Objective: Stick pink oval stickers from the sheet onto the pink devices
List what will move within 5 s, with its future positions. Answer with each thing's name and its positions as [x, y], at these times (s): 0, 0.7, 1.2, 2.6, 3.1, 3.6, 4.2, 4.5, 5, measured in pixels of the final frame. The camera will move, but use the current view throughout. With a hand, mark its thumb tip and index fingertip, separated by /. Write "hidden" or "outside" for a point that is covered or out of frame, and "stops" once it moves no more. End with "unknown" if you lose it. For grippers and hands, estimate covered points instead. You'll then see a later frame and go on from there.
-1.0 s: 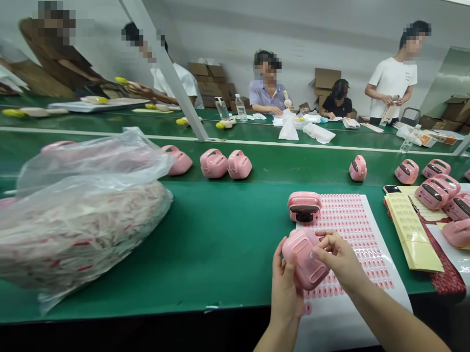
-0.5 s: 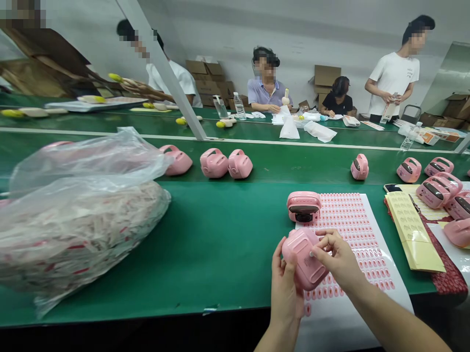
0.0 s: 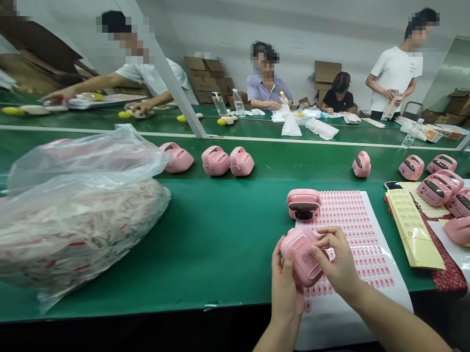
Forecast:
pink device with handle: [303, 256] [304, 251] [280, 259] [277, 267] [278, 267] [278, 271] [251, 275] [268, 273] [301, 290]
left hand: [288, 245]/[287, 238] [320, 263]/[289, 234] [256, 254]/[272, 242] [256, 271]/[285, 252] [259, 273]/[281, 251] [261, 274]/[284, 251] [228, 288]/[256, 252] [266, 298]/[239, 256] [294, 325]/[289, 266]
right hand: [316, 245]/[315, 251] [323, 249]/[324, 226] [318, 284]/[318, 256] [297, 255]/[309, 238] [300, 257]/[306, 241] [297, 252]/[314, 216] [308, 315]/[289, 302] [317, 269]/[322, 242] [309, 277]/[301, 241]

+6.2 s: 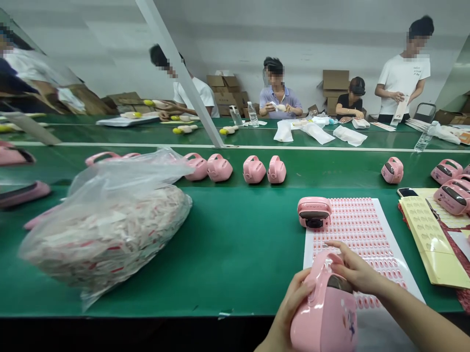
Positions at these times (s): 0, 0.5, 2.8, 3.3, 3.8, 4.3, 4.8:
pink device with handle: [325, 308] [340, 175] [378, 168] stops
pink device with handle: [276, 170] [276, 170] hidden hidden [313, 259] [326, 256] [323, 258]
left hand: outside/[312, 288] [278, 200]/[273, 195] unknown
right hand: [330, 265]/[322, 246] [354, 173]/[362, 161] [430, 238]/[429, 242] [430, 237]/[429, 240] [426, 231]/[423, 238] [331, 251]/[337, 257] [330, 252]/[334, 257]

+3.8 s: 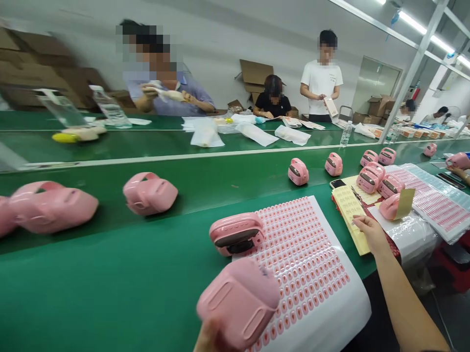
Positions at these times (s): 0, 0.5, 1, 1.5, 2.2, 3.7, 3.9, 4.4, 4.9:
pink device with handle: [239, 301] [253, 292] [251, 294] [248, 292] [245, 306] [232, 307] [233, 307] [228, 315] [211, 322]
left hand: [212, 307]/[226, 279] [236, 292]/[237, 271] [235, 295]/[232, 276] [236, 292]/[233, 278] [215, 315]/[222, 292] [191, 337]/[230, 285] [198, 340]/[234, 286] [194, 346]/[222, 301] outside/[196, 303]
right hand: [352, 219]/[352, 224] [257, 283]/[269, 284] [260, 282]/[265, 287] [264, 278]/[260, 284] [309, 201]/[304, 190] [261, 283]/[267, 261] [262, 296]/[255, 290] [285, 230]/[289, 204] [304, 197]/[301, 184]

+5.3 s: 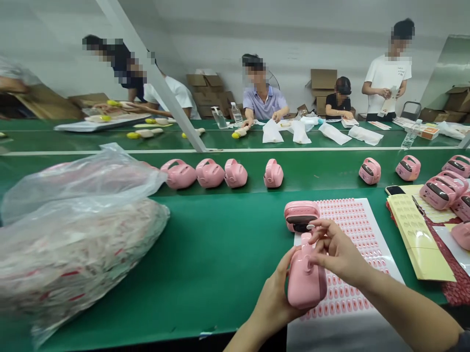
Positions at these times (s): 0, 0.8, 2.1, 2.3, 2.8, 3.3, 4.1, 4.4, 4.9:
pink device with handle: [306, 274] [304, 289] [339, 168] [341, 165] [355, 164] stops
pink device with handle: [273, 174] [273, 174] [282, 167] [281, 162] [306, 181] [317, 254] hidden hidden hidden
left hand: [308, 299]/[294, 249] [310, 311]/[307, 260] [280, 164]/[283, 167] [283, 162]/[285, 166] [298, 224]/[301, 214] [286, 255]/[295, 237] unknown
right hand: [309, 259]/[311, 226] [316, 286]/[302, 276] [340, 171]/[349, 159] [327, 173]/[339, 160] [323, 186]/[330, 170] [354, 262]/[367, 228] [364, 295]/[363, 259] [432, 219]/[430, 230] [425, 225]/[425, 230]

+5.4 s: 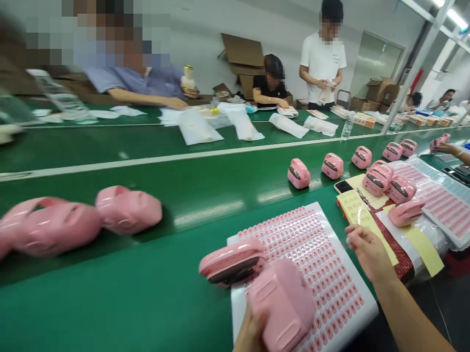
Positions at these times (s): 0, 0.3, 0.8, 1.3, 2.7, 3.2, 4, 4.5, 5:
pink device with handle: [281, 303] [281, 293] [277, 292] [279, 292] [278, 295] [282, 304] [280, 302] stops
left hand: [255, 300]/[265, 276] [263, 294]/[257, 264] [267, 294]/[253, 265] [267, 291]/[254, 267] [268, 290]/[259, 263] [270, 296]/[266, 269] [270, 297]/[262, 266] [269, 297]/[260, 266] [268, 300]/[259, 265]
right hand: [350, 236]/[350, 243] [291, 284]/[297, 290] [291, 282]/[294, 291] [293, 286]/[291, 292] [298, 300]/[282, 298] [312, 310]/[304, 330] [310, 336]/outside [306, 336]/outside [309, 334]/[287, 351]

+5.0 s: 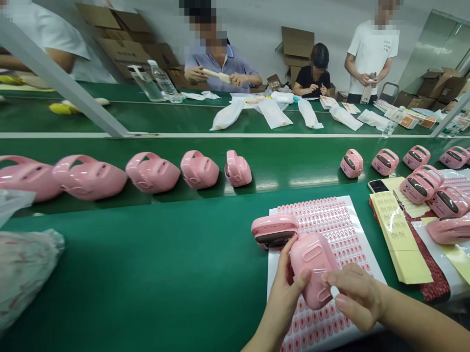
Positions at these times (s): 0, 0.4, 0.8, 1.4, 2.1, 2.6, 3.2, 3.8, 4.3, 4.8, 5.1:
pink device with handle: [314, 269] [313, 269] [312, 269] [313, 270] [314, 270] [271, 273] [260, 256] [266, 254] [253, 266] [264, 274] [294, 274]
left hand: [308, 264]/[298, 235] [306, 264]/[296, 235] [305, 264]/[296, 235] [305, 263]/[296, 236] [298, 254]/[308, 242] [238, 274]/[256, 252] [222, 266]/[245, 240] [232, 261]/[253, 240] [225, 277]/[236, 246] [253, 320]/[224, 248] [298, 301]/[277, 249]
right hand: [341, 305]/[324, 310] [339, 305]/[321, 309] [335, 309]/[316, 299] [331, 306]/[313, 299] [335, 294]/[348, 250] [338, 199]/[330, 184] [293, 247]/[313, 213] [294, 244]/[313, 202] [325, 205]/[327, 180] [331, 195]/[332, 179] [299, 254]/[298, 208]

